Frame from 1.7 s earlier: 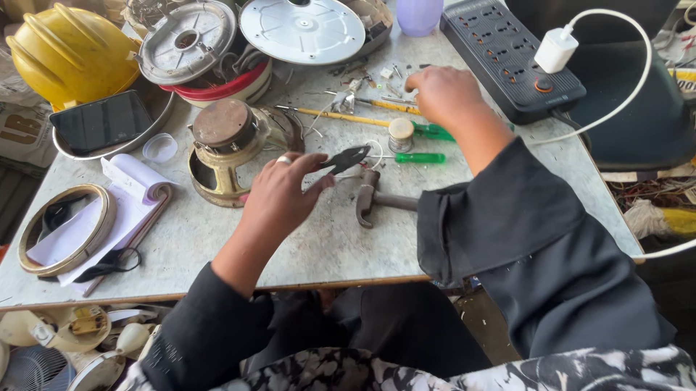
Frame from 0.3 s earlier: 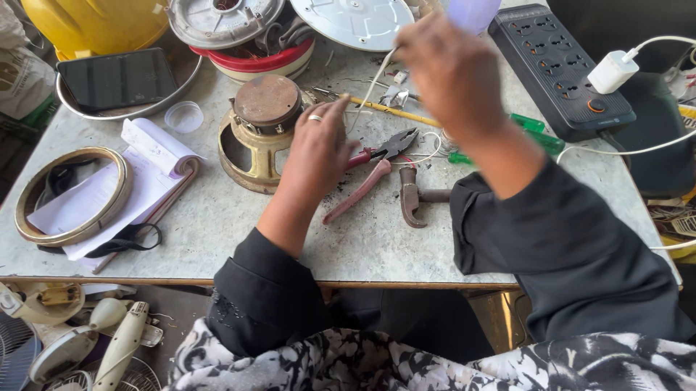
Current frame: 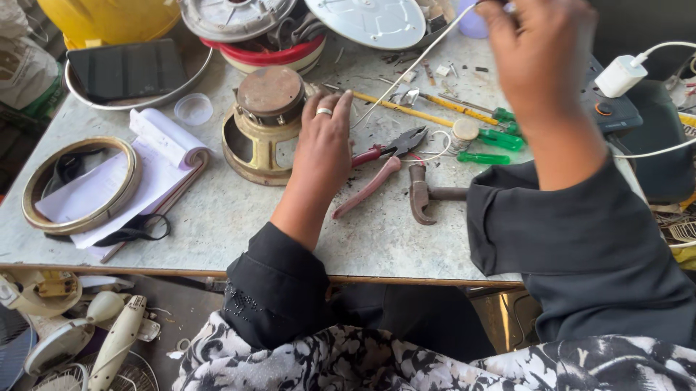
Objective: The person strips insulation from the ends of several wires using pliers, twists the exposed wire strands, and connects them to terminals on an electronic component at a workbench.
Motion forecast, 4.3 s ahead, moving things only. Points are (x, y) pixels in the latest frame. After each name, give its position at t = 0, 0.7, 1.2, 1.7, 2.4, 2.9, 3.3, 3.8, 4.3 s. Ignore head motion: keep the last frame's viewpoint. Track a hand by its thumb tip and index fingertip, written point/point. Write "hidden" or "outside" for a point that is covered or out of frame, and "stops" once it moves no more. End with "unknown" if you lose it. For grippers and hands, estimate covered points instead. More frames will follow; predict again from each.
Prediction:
white wire with small terminal: (413, 65) (409, 65) (374, 140) (385, 129) (418, 54) (420, 47) (353, 117) (344, 175) (362, 141)
brass-coloured speaker frame with magnet: (269, 123) (269, 123) (283, 126) (283, 122) (276, 119) (289, 128) (258, 128) stops
left hand: (343, 134)/(345, 88) (329, 123)/(279, 59) (312, 107)/(248, 57) (294, 95)/(211, 47) (286, 90)/(200, 50) (306, 106)/(246, 55) (335, 99)/(329, 74) (327, 97)/(328, 82) (337, 102)/(336, 89)
right hand: (478, 6)/(504, 19) (478, 56)/(478, 53) (377, 139)/(361, 119) (388, 110)/(388, 102) (500, 41)/(494, 45) (463, 26)/(453, 28) (380, 128)/(364, 112) (396, 171)/(391, 144) (433, 155)/(426, 144)

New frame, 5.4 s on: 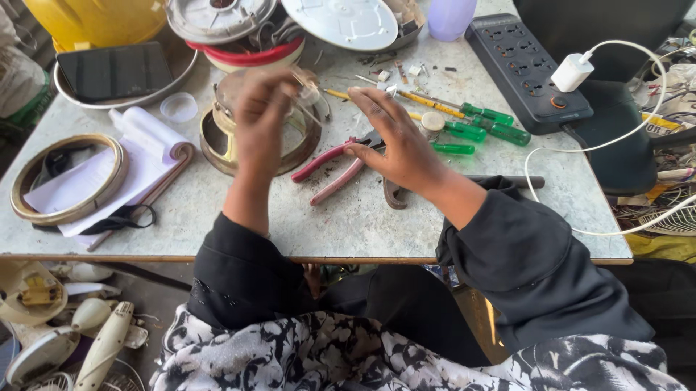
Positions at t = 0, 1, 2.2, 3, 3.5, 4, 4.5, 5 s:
pliers with red and pink handles: (346, 156) (346, 156) (350, 94) (136, 312) outside outside outside outside
white wire with small terminal: (312, 96) (364, 118) (529, 18) outside outside outside outside outside
left hand: (291, 87)/(296, 76) (347, 125)/(348, 112) (346, 125)/(319, 102) (164, 325)/(147, 303) outside outside outside outside
right hand: (348, 153)/(352, 95) (357, 133)/(353, 100) (573, 35)/outside outside (463, 368)/(452, 338) outside outside outside

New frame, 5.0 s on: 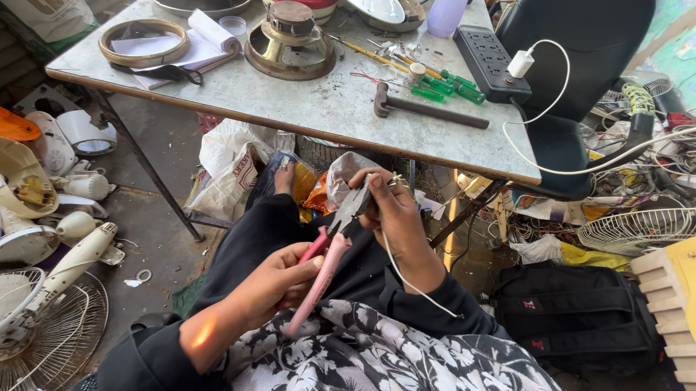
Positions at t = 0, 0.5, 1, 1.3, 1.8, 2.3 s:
white wire with small terminal: (388, 250) (393, 245) (396, 253) (394, 254) (397, 257) (404, 250)
left hand: (318, 261)/(328, 256) (320, 267)/(326, 265) (318, 264)/(320, 263) (314, 259)/(315, 260) (310, 255)/(311, 256) (318, 261)/(331, 255)
right hand: (377, 173)/(353, 184) (379, 173)/(368, 162) (373, 178)/(370, 169) (367, 188)/(365, 175) (360, 209)/(349, 173) (380, 180)/(364, 158)

